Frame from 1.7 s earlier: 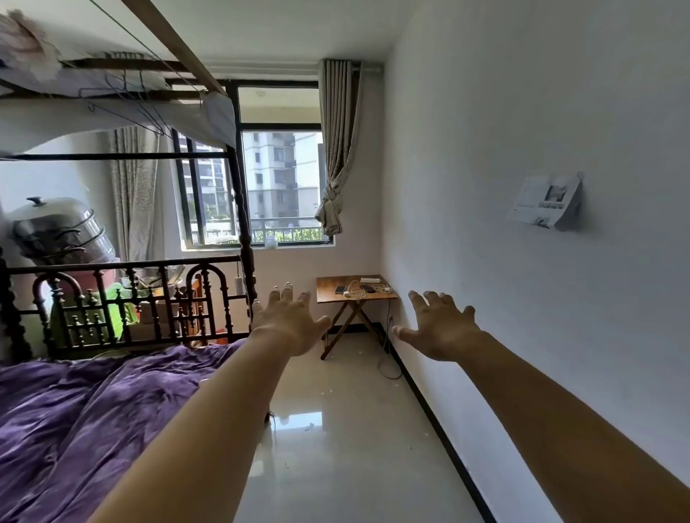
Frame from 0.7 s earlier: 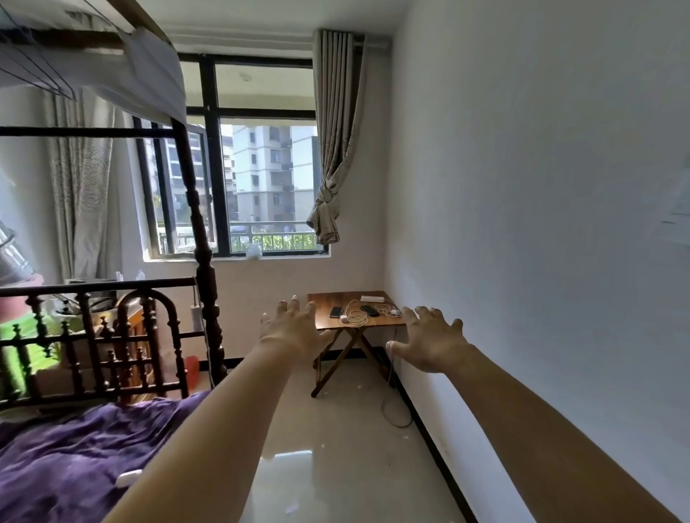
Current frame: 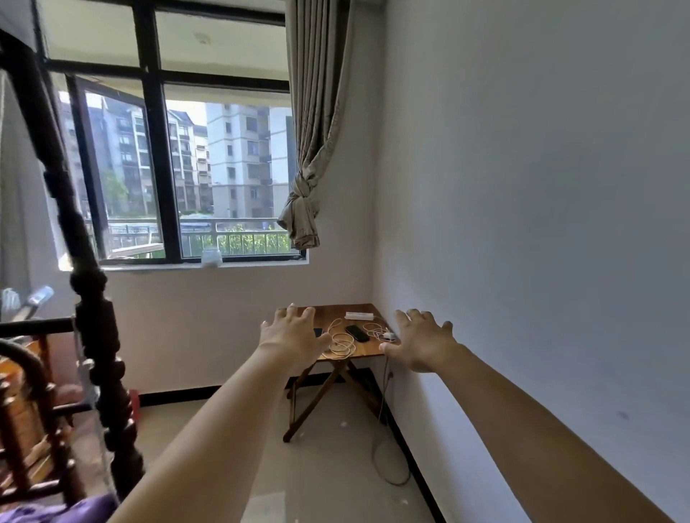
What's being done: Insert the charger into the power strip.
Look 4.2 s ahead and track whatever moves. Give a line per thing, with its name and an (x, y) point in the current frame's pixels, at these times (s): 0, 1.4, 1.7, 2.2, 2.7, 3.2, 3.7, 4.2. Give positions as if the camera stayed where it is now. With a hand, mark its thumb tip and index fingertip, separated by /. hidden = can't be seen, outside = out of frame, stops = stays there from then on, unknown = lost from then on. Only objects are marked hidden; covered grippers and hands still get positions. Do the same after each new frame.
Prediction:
white charger plug: (388, 335) (388, 335) (388, 335) (388, 335) (386, 334) (384, 329) (372, 303) (367, 312)
left hand: (330, 335)/(311, 304) (362, 270)/(358, 264) (367, 278)/(362, 272) (370, 306)/(368, 305) (367, 329)/(365, 328) (368, 325)/(367, 317) (369, 314)/(370, 316) (361, 318)/(359, 313)
right hand: (380, 344)/(395, 307) (375, 274)/(382, 266) (377, 279)/(383, 273) (383, 307)/(384, 309) (383, 329)/(386, 331) (381, 325)/(385, 326) (370, 300)/(371, 304) (365, 306)/(370, 312)

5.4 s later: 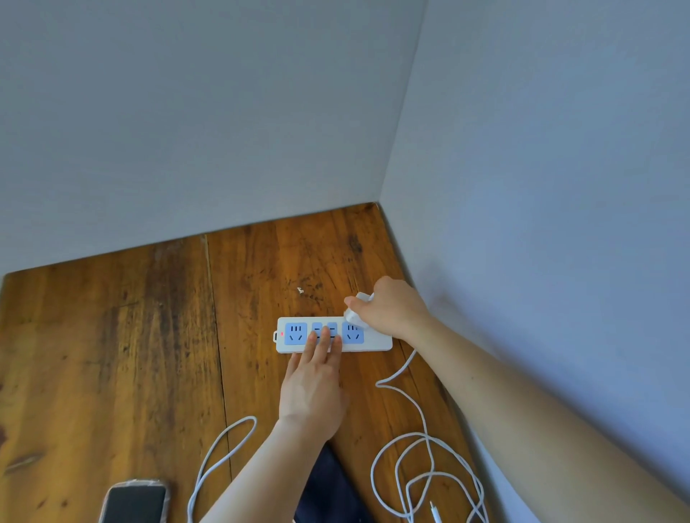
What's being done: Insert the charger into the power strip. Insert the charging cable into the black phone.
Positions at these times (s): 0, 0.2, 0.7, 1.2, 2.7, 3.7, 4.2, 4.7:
black phone: (326, 491) (326, 491) (326, 491) (326, 491) (323, 487) outside outside outside
white charger plug: (357, 312) (357, 311) (354, 321) (352, 325) (358, 337) stops
white charging cable: (423, 464) (428, 467) (425, 467) (426, 469) (430, 494) outside outside outside
left hand: (343, 373)/(336, 324) (345, 376)/(340, 326) (342, 378)/(337, 327) (343, 381)/(337, 328) outside/(307, 486) outside outside outside
right hand: (348, 295)/(372, 303) (343, 305)/(366, 313) (349, 309)/(360, 317) (345, 320)/(357, 314) outside outside outside outside

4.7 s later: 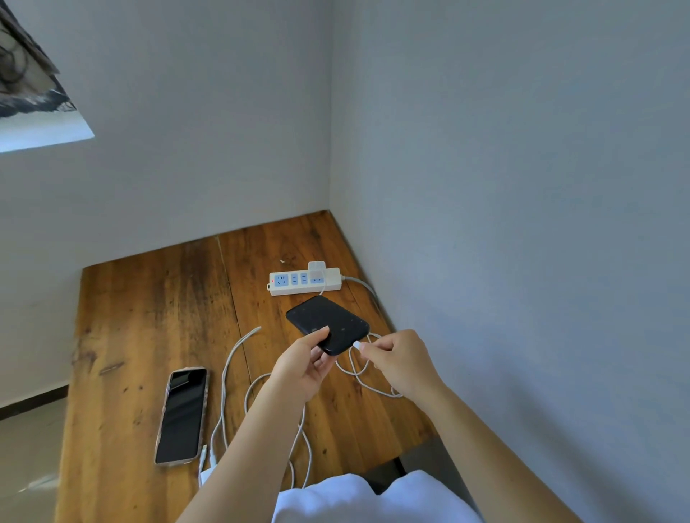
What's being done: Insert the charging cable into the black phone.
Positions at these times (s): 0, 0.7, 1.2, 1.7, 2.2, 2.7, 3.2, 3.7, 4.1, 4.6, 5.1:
black phone: (328, 325) (333, 314) (333, 311) (335, 317) (335, 316) (335, 316) (336, 317) (336, 323) (334, 335) (346, 368) (345, 368)
white charging cable: (361, 361) (363, 364) (365, 366) (363, 369) (363, 370) (363, 369) (364, 371) (368, 372) (378, 352) (382, 367) (383, 365)
left hand: (332, 334)/(324, 336) (340, 324)/(328, 327) (333, 325)/(332, 321) (334, 330)/(331, 325) (333, 328)/(331, 326) (333, 328)/(331, 327) (334, 330)/(331, 329) (335, 337)/(334, 333) (336, 349)/(331, 347) (344, 381)/(338, 380) (328, 388)/(323, 381)
right hand: (360, 340)/(363, 362) (363, 331)/(365, 354) (361, 336)/(363, 353) (362, 344)/(362, 359) (362, 345)/(363, 360) (363, 345)/(363, 360) (364, 347)/(365, 362) (364, 353)/(368, 372) (382, 388)/(386, 397) (388, 412)/(384, 414) (362, 407)/(359, 401)

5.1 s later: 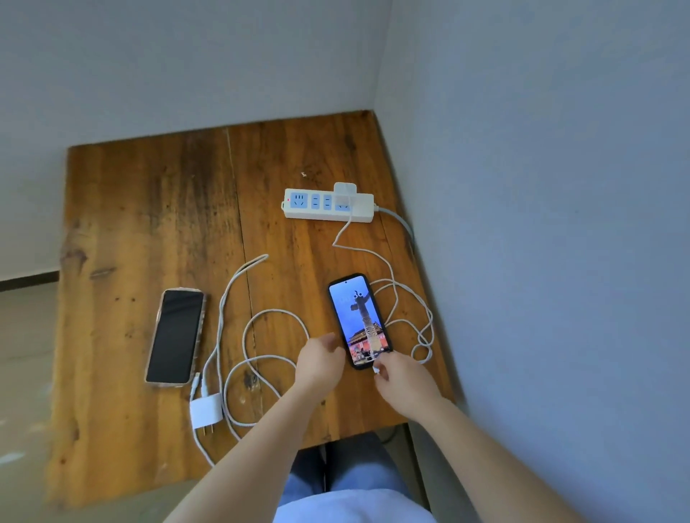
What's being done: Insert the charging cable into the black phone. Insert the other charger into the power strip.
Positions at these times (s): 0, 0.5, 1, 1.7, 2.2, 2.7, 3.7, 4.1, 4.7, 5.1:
white charger plug: (206, 411) (206, 411) (201, 410) (232, 356) (323, 140) (305, 181) (295, 188) (296, 188) (294, 189) (288, 195)
white charging cable: (253, 361) (253, 361) (243, 369) (230, 396) (265, 336) (297, 303) (302, 310) (306, 315) (312, 324) (291, 346)
left hand: (337, 342)/(332, 330) (178, 417)/(169, 394) (173, 441)/(143, 411) (219, 358)/(221, 325) (268, 241)/(270, 248) (290, 247)/(293, 201) (287, 246)/(292, 201) (287, 246)/(291, 200) (287, 249)/(291, 201) (278, 254)/(260, 220)
right hand: (372, 372)/(370, 361) (256, 406)/(255, 395) (181, 414)/(221, 386) (215, 363)/(231, 352) (323, 123)/(314, 151) (298, 171)/(314, 178) (287, 179)/(300, 186) (286, 179)/(296, 183) (281, 185)/(294, 188) (268, 189)/(272, 179)

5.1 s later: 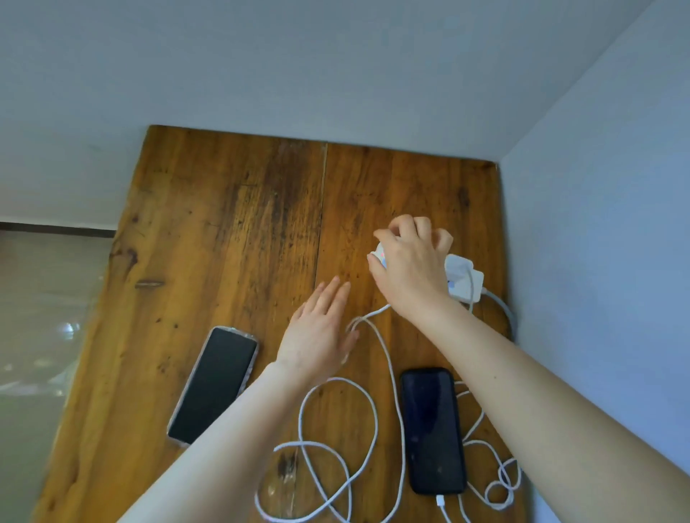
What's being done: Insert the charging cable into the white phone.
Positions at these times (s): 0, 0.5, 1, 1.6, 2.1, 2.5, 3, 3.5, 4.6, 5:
white phone in a clear case: (212, 385) (212, 385) (214, 389) (218, 400) (150, 495) (106, 490) (107, 496) (95, 505) (110, 492) (116, 487)
white charging cable: (340, 431) (340, 431) (345, 444) (342, 452) (302, 495) outside (267, 518) (268, 518) (274, 522) (279, 513)
left hand: (360, 325)/(347, 276) (186, 426)/(180, 386) (205, 433)/(177, 381) (202, 423)/(197, 409) outside/(150, 519) outside/(118, 515) outside/(112, 517) outside/(85, 520) outside/(114, 519) outside/(118, 518)
right hand: (373, 249)/(379, 235) (252, 440)/(252, 421) (217, 469)/(232, 452) (253, 498)/(246, 497) outside outside outside outside outside outside

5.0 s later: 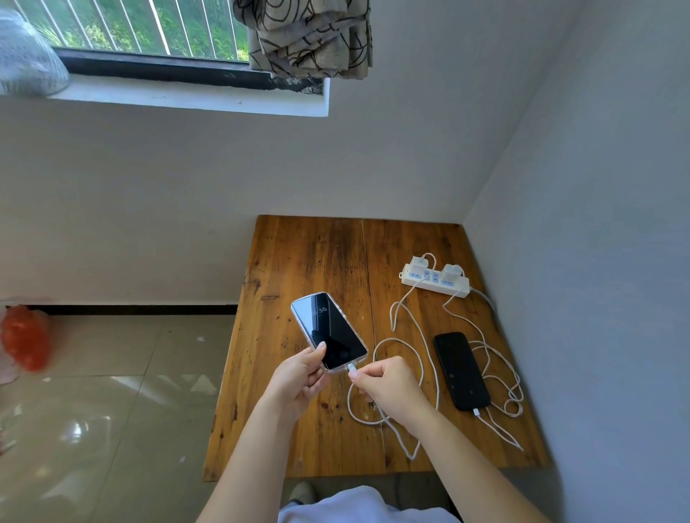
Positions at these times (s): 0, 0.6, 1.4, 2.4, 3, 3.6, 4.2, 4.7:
white phone in a clear case: (329, 331) (330, 328) (331, 328) (331, 324) (331, 322) (325, 311) (316, 305) (311, 303)
left hand: (328, 345)/(330, 346) (330, 342)/(332, 342) (331, 342)/(333, 341) (329, 342)/(334, 339) (325, 342)/(332, 336) (317, 328)/(324, 323) (304, 318)/(310, 313) (299, 314)/(293, 314)
right hand: (348, 370)/(348, 387) (351, 366)/(348, 381) (351, 365)/(351, 382) (350, 363)/(349, 378) (347, 359)/(348, 374) (336, 349)/(334, 356) (341, 365)/(336, 363) (336, 367)/(334, 367)

